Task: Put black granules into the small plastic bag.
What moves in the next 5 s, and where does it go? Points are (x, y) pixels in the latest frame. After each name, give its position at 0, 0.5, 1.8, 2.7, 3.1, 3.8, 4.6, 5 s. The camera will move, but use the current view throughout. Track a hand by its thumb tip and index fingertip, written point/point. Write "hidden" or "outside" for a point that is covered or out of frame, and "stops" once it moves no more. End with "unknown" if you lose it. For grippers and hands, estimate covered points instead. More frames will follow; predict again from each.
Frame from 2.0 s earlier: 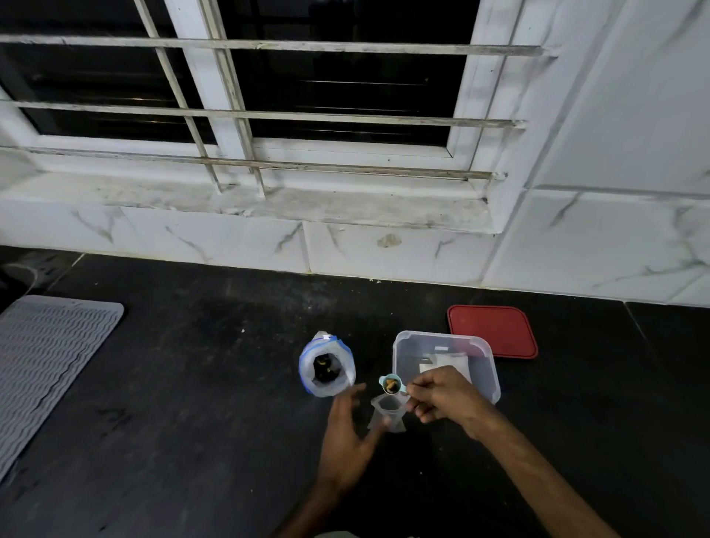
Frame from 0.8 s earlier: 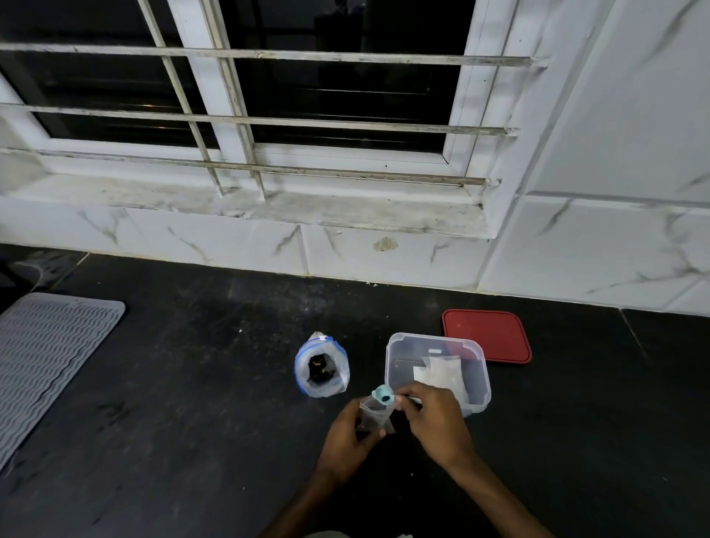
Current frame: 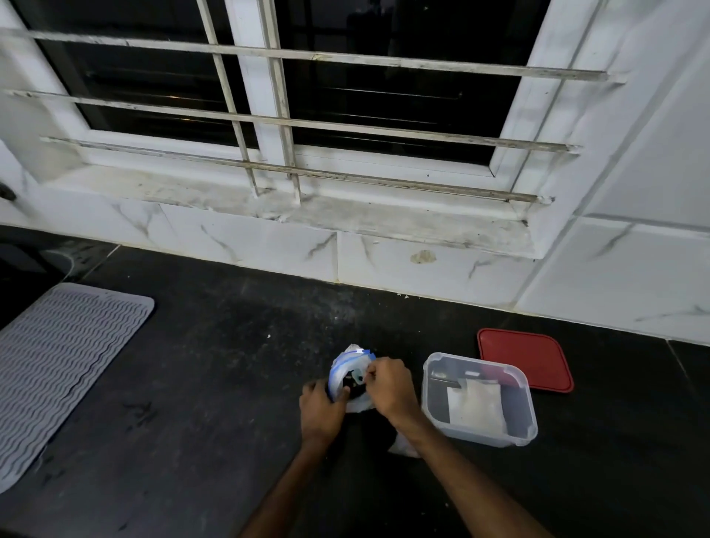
light blue plastic scoop: (361, 376) (362, 376) (446, 429) (432, 444) (435, 440) (562, 441) (580, 454) (580, 454)
small clear plastic bag: (403, 446) (403, 446) (411, 435) (410, 444) (410, 446) (428, 452) (448, 452) (450, 449)
left hand: (348, 389)/(335, 389) (343, 381)/(342, 377) (434, 452)/(416, 422) (438, 456)/(425, 427) (438, 460)/(426, 427) (438, 453)/(445, 442) (457, 438)/(452, 436) (454, 438)/(448, 442)
right hand: (370, 375)/(367, 381) (368, 384)/(367, 392) (451, 430)/(448, 436) (446, 442)/(430, 436) (432, 430)/(431, 427) (561, 448)/(561, 448) (464, 439)/(472, 445) (460, 439)/(462, 433)

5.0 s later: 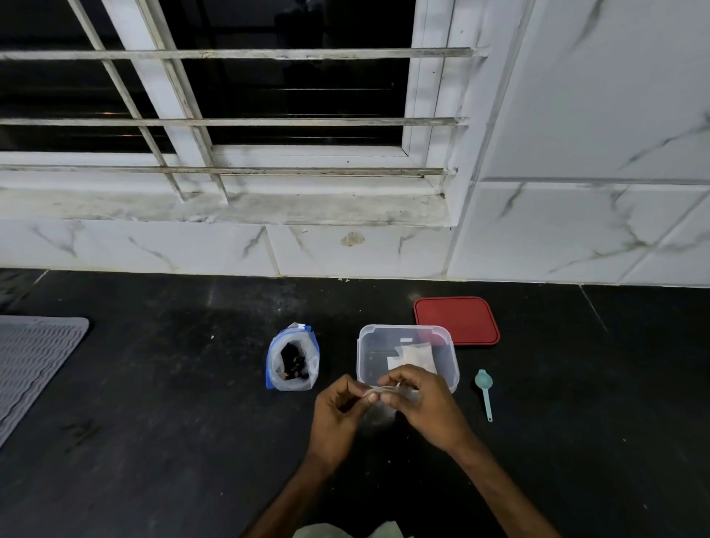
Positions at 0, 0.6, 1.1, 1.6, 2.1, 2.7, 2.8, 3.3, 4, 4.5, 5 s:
small clear plastic bag: (379, 408) (373, 394) (374, 395) (372, 401) (373, 416) (373, 415) (368, 413) (374, 414) (366, 410) (369, 409) (372, 412)
left hand: (375, 395)/(371, 399) (358, 384)/(362, 386) (361, 387)/(365, 390) (356, 389)/(358, 393) (357, 403)/(358, 400) (366, 412)/(366, 410) (365, 411)/(366, 408) (366, 406)/(364, 402) (357, 397)/(356, 400) (365, 405)/(363, 405) (358, 397)/(358, 388)
right hand: (379, 395)/(380, 389) (381, 385)/(383, 384) (384, 384)/(381, 381) (375, 392)/(375, 383) (385, 405)/(387, 405) (381, 412)/(381, 406) (378, 410)/(378, 405) (381, 404)/(379, 395) (378, 400)/(379, 398) (377, 399)/(375, 394) (413, 362)/(411, 359)

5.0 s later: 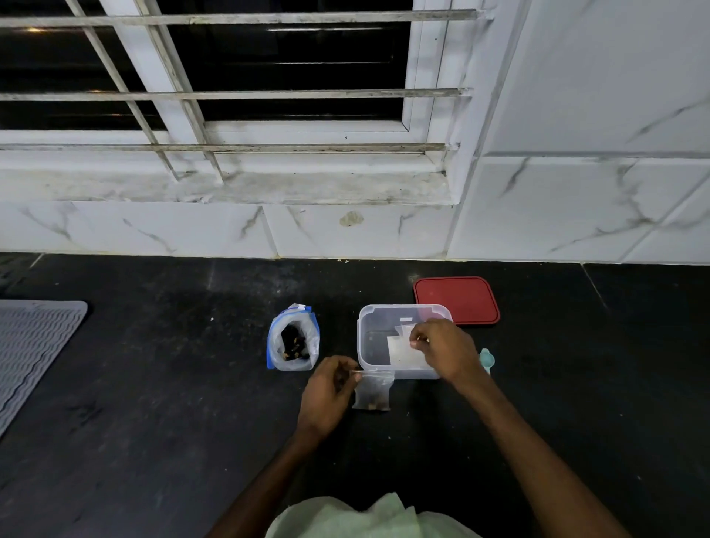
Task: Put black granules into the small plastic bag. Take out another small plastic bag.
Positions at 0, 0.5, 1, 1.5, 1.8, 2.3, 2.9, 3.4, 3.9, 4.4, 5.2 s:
small clear plastic bag: hidden hidden (405, 330) (406, 341) (412, 334) (398, 306) (375, 316) (382, 326) (381, 330) (382, 322) (373, 326)
left hand: (358, 375)/(358, 367) (341, 366)/(338, 350) (363, 342)/(363, 339) (380, 338)/(379, 343) (380, 337)/(379, 340) (379, 319)/(384, 326) (374, 313)/(375, 322) (371, 320)/(367, 324) (370, 324)/(368, 325) (383, 323)/(381, 322) (385, 333)/(372, 307)
right hand: (413, 341)/(411, 338) (415, 348)/(416, 343) (406, 328)/(411, 313) (411, 347)/(411, 338) (415, 339)/(418, 336) (385, 326)/(390, 326) (380, 324)/(377, 322) (394, 322)/(389, 328) (398, 325)/(388, 313) (386, 327)/(385, 318) (374, 332)/(376, 311)

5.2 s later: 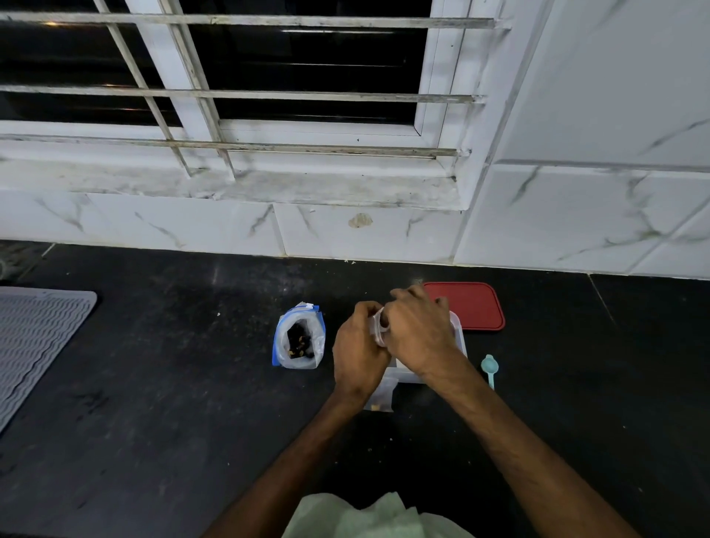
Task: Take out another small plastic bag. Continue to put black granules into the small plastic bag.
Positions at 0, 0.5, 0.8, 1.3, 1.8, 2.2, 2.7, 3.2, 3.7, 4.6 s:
light blue plastic scoop: (490, 374) (490, 374) (490, 374) (490, 374) (490, 374) (490, 374) (482, 375) (497, 328) (354, 323) (288, 346)
blue-rimmed zip bag of black granules: (298, 337) (298, 337) (298, 337) (298, 337) (298, 337) (298, 337) (298, 337) (298, 337) (299, 335) (290, 350)
small clear plastic bag: (380, 327) (373, 327) (365, 328) (361, 330) (355, 335) (353, 401) (373, 399) (368, 397) (342, 392) (342, 392)
left hand: (392, 335)/(380, 308) (388, 335)/(375, 307) (383, 335)/(369, 307) (381, 333)/(366, 309) (375, 333)/(358, 309) (374, 397)/(360, 382) (391, 414)/(364, 378) (375, 410)/(339, 369) (306, 343)/(275, 344) (276, 348)/(268, 353)
right hand: (382, 334)/(384, 312) (375, 333)/(373, 314) (369, 333)/(367, 318) (376, 337)/(374, 316) (366, 335)/(343, 319) (475, 315)/(476, 308) (472, 383)/(495, 370) (495, 332)/(506, 323) (350, 332)/(354, 324) (301, 359)/(307, 353)

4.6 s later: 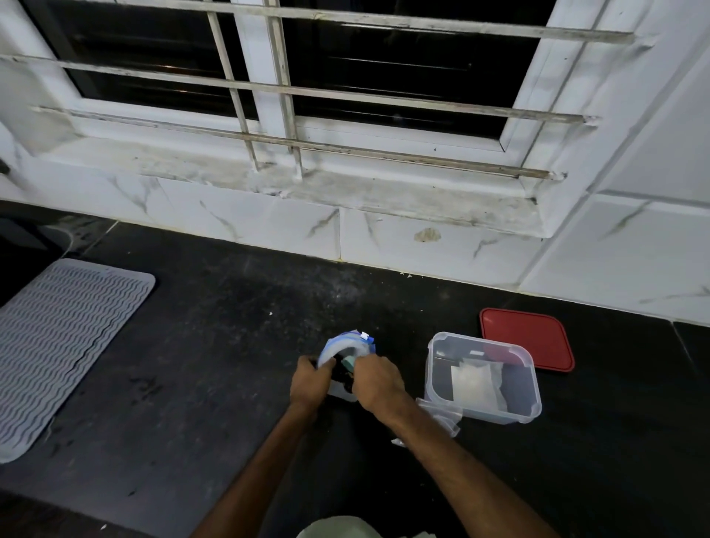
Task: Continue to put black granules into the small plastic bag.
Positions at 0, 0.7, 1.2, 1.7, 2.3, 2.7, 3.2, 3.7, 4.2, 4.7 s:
light blue plastic scoop: (351, 364) (353, 371) (357, 368) (351, 369) (351, 363) (357, 364) (353, 366) (412, 384) (485, 435) (459, 434)
small clear plastic bag: (422, 430) (422, 430) (422, 430) (422, 430) (422, 430) (422, 430) (422, 430) (422, 430) (443, 441) (445, 444)
left hand: (332, 360)/(322, 363) (332, 363)/(331, 367) (339, 362)/(342, 369) (336, 368)/(328, 366) (329, 357)/(335, 358) (348, 363)/(340, 355) (329, 356)/(321, 349) (355, 380)/(342, 363) (434, 447)/(428, 427) (434, 450)/(430, 433)
right hand: (359, 377)/(364, 370) (356, 372)/(355, 389) (361, 376)/(351, 386) (355, 365)/(353, 366) (357, 367)/(360, 365) (362, 370)/(357, 381) (360, 377)/(349, 385) (408, 381)/(404, 400) (481, 433)/(479, 458) (459, 442)/(452, 427)

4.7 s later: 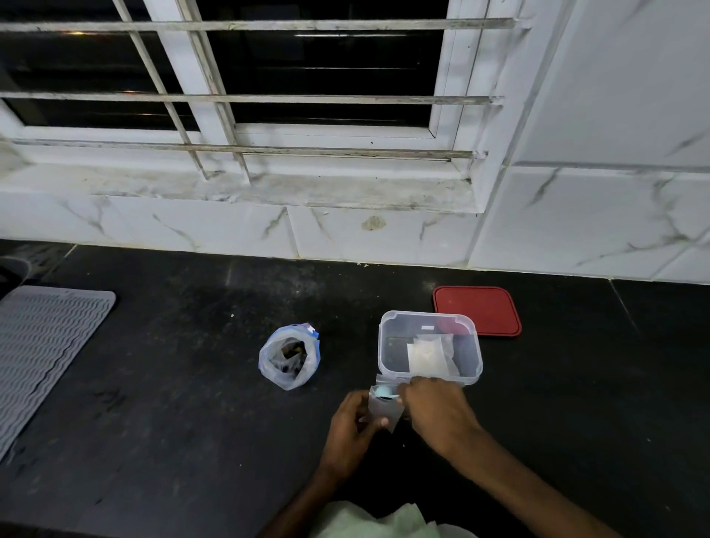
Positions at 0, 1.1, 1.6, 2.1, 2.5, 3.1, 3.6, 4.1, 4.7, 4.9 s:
light blue plastic scoop: (390, 394) (396, 372) (340, 353) (298, 339) (300, 347) (299, 348) (304, 351) (400, 387) (387, 395) (391, 396)
blue-rimmed zip bag of black granules: (290, 356) (290, 356) (289, 355) (289, 350) (291, 349) (287, 351) (284, 357) (273, 366) stops
left hand: (385, 419)/(381, 404) (379, 427)/(366, 389) (290, 361)/(258, 366) (274, 361)/(267, 353) (282, 352)/(269, 339) (270, 349)/(263, 340) (268, 357)/(250, 347) (379, 422)/(374, 399) (377, 422)/(379, 404) (377, 423)/(378, 405)
right hand: (402, 406)/(398, 394) (405, 379)/(399, 384) (296, 351)/(301, 356) (308, 344)/(310, 345) (301, 354)/(309, 356) (301, 359)/(304, 364) (314, 353)/(305, 364) (409, 389)/(404, 401) (406, 397)/(386, 376) (407, 410)/(387, 392)

